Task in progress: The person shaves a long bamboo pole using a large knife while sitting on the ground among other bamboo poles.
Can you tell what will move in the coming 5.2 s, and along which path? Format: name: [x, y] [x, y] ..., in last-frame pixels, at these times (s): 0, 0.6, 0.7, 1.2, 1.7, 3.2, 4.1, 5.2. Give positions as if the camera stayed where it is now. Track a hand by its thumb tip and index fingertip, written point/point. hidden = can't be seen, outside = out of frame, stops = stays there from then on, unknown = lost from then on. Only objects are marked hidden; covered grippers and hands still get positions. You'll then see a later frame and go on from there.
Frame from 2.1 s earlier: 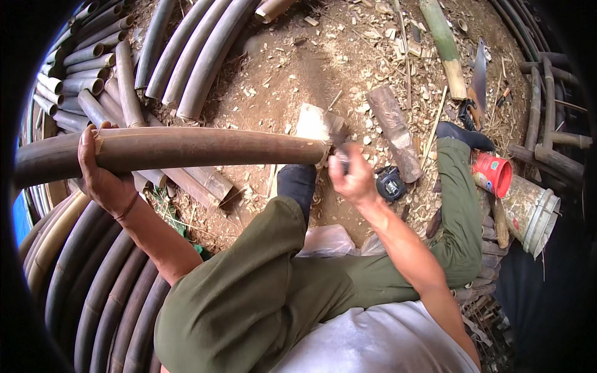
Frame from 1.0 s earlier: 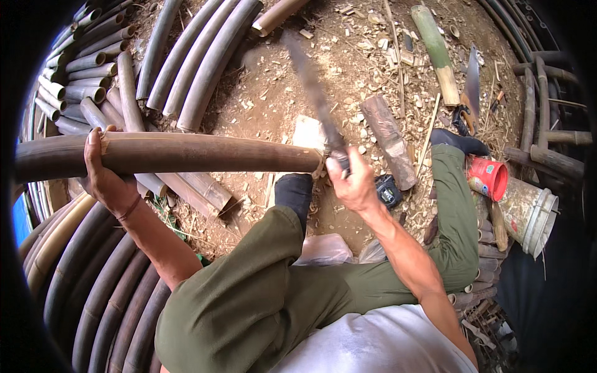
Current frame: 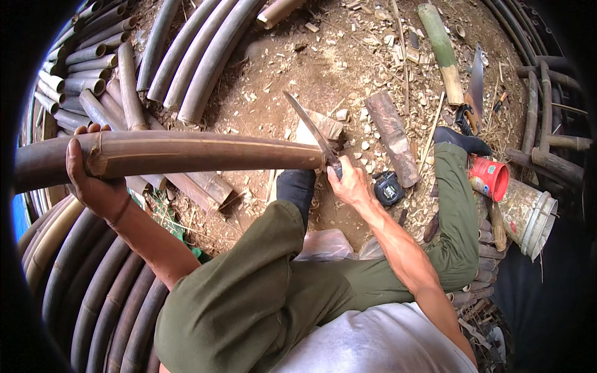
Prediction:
large knife: [312, 129] [328, 94] [380, 82] [326, 143] [312, 127] [374, 104] [315, 127] [313, 104]
left hand: [69, 148]/[81, 126] [68, 151]/[79, 134] [68, 151]/[78, 134] [74, 151]/[83, 141] [66, 151]/[77, 132] [65, 143]/[76, 124] [87, 135]/[98, 117] [85, 131]/[98, 114]
right hand: [330, 167]/[338, 164] [335, 159]/[340, 154] [343, 157]/[349, 146] [328, 165]/[335, 164] [332, 169]/[340, 159] [341, 162]/[346, 157] [331, 171]/[339, 164] [330, 167]/[339, 158]

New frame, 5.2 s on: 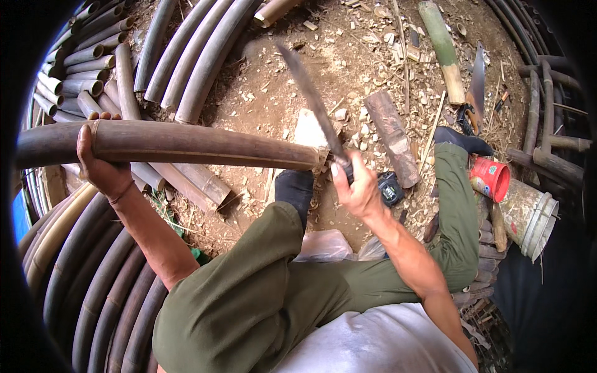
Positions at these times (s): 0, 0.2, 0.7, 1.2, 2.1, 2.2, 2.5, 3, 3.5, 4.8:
long brown bamboo pole: [168, 143] [168, 144] [165, 141] [169, 143] [167, 132] [165, 130] [166, 139] [169, 144] stops
large knife: [314, 103] [344, 81] [369, 90] [321, 104] [313, 131] [315, 129] [355, 110] [313, 134] [311, 108] [316, 110]
left hand: [82, 132]/[96, 114] [81, 135]/[93, 117] [80, 133]/[93, 114] [70, 148]/[82, 115] [80, 121]/[93, 101] [81, 123]/[93, 102] [74, 131]/[86, 108] [79, 133]/[92, 110] [81, 134]/[93, 120] [82, 133]/[91, 119]

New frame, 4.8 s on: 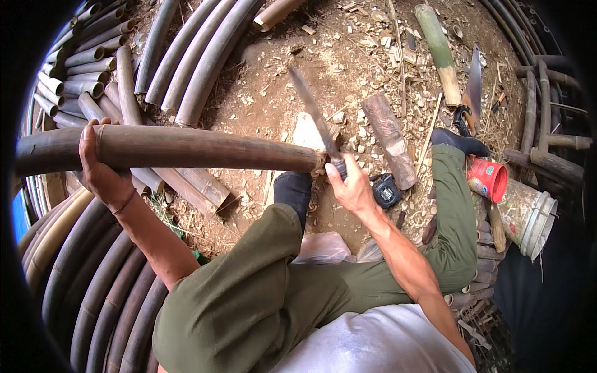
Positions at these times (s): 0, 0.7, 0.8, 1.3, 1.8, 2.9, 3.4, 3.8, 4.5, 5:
long brown bamboo pole: [168, 147] [170, 167] [167, 172] [167, 173] [169, 168] [172, 160] [174, 164] [171, 167] [169, 170] [175, 165]
large knife: [315, 114] [315, 114] [331, 88] [345, 98] [314, 134] [315, 137] [313, 126] [314, 129] [311, 136] [312, 136]
left hand: [85, 132]/[94, 119] [63, 183]/[69, 152] [61, 188]/[67, 156] [62, 187]/[64, 158] [63, 178]/[63, 150] [71, 162]/[81, 138] [75, 165]/[88, 145] [76, 166]/[87, 153] [73, 170]/[85, 155] [72, 185]/[76, 152]
right hand: [331, 167]/[338, 161] [332, 168]/[342, 158] [332, 167]/[343, 154] [327, 165]/[335, 156] [331, 171]/[337, 167] [329, 170]/[337, 165] [327, 168]/[334, 162] [327, 171]/[334, 166] [325, 167]/[334, 166] [325, 175]/[333, 174]

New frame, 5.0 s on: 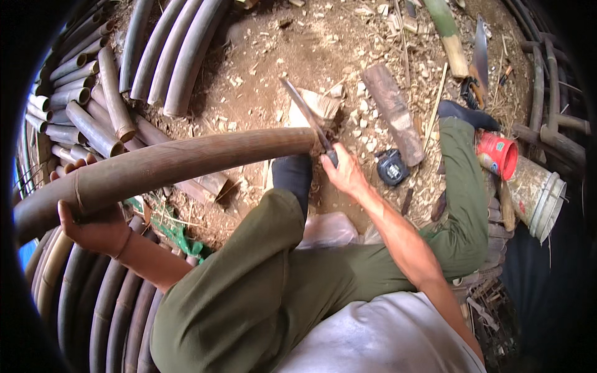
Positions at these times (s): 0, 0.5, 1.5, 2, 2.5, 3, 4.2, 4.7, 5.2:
long brown bamboo pole: [160, 164] [157, 169] [158, 180] [158, 181] [160, 181] [162, 180] [160, 170] [159, 173] [161, 176]
large knife: [307, 114] [310, 115] [342, 67] [316, 125] [309, 108] [308, 98] [340, 69] [312, 122] [310, 114]
left hand: [59, 206]/[61, 171] [55, 201]/[58, 172] [60, 242]/[45, 197] [61, 243]/[43, 189] [70, 262]/[40, 207] [63, 242]/[49, 194] [61, 200]/[60, 170] [63, 220]/[53, 175] [68, 252]/[48, 188]
right hand: [324, 155]/[333, 153] [327, 154]/[335, 149] [332, 144]/[339, 134] [329, 151]/[336, 147] [325, 149]/[334, 145] [327, 144]/[335, 138] [325, 148]/[335, 136] [331, 152]/[338, 147] [329, 156]/[337, 155]

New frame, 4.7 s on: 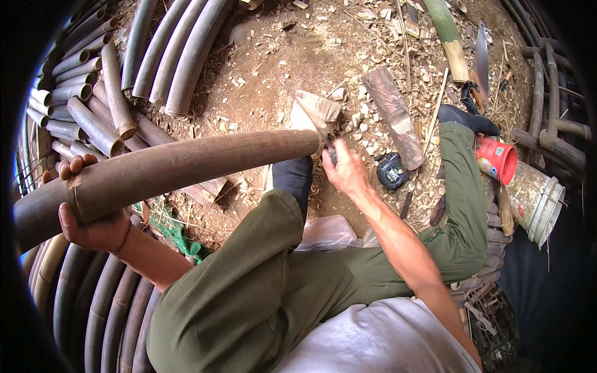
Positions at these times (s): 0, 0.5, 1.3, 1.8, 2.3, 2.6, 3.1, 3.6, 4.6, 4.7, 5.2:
large knife: [313, 123] [311, 115] [309, 113] [310, 119] [308, 72] [309, 109] [322, 79] [354, 70] [320, 121] [310, 114] [339, 74]
left hand: [62, 213]/[54, 168] [67, 246]/[49, 180] [62, 242]/[46, 193] [57, 232]/[49, 179] [53, 235]/[42, 190] [55, 245]/[40, 194] [59, 250]/[46, 206] [56, 249]/[41, 197] [61, 187]/[64, 163] [62, 194]/[62, 168] [48, 214]/[43, 178]
right hand: [331, 153]/[339, 149] [330, 158]/[337, 156] [326, 152]/[335, 151] [328, 154]/[337, 154] [328, 148]/[339, 136] [329, 155]/[336, 150] [332, 150]/[339, 142] [330, 148]/[338, 141] [330, 149]/[337, 145] [328, 160]/[335, 157] [330, 148]/[338, 139]

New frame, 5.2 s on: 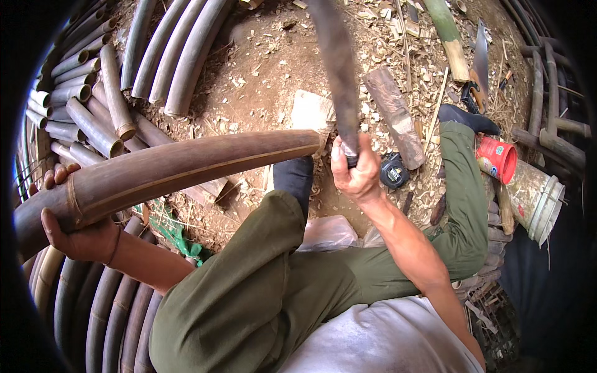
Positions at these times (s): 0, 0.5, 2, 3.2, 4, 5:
long brown bamboo pole: [160, 171] [161, 175] [157, 181] [160, 198] [273, 82] [279, 112]
large knife: [340, 73] [313, 115] [313, 109] [317, 123] [387, 87] [286, 77]
left hand: [46, 216]/[41, 180] [56, 251]/[40, 201] [53, 245]/[39, 198] unknown
right hand: [332, 147]/[340, 138] [330, 152]/[338, 150] [332, 154]/[339, 151] [337, 154]/[345, 153] [381, 134]/[387, 133] [304, 136]/[328, 140]

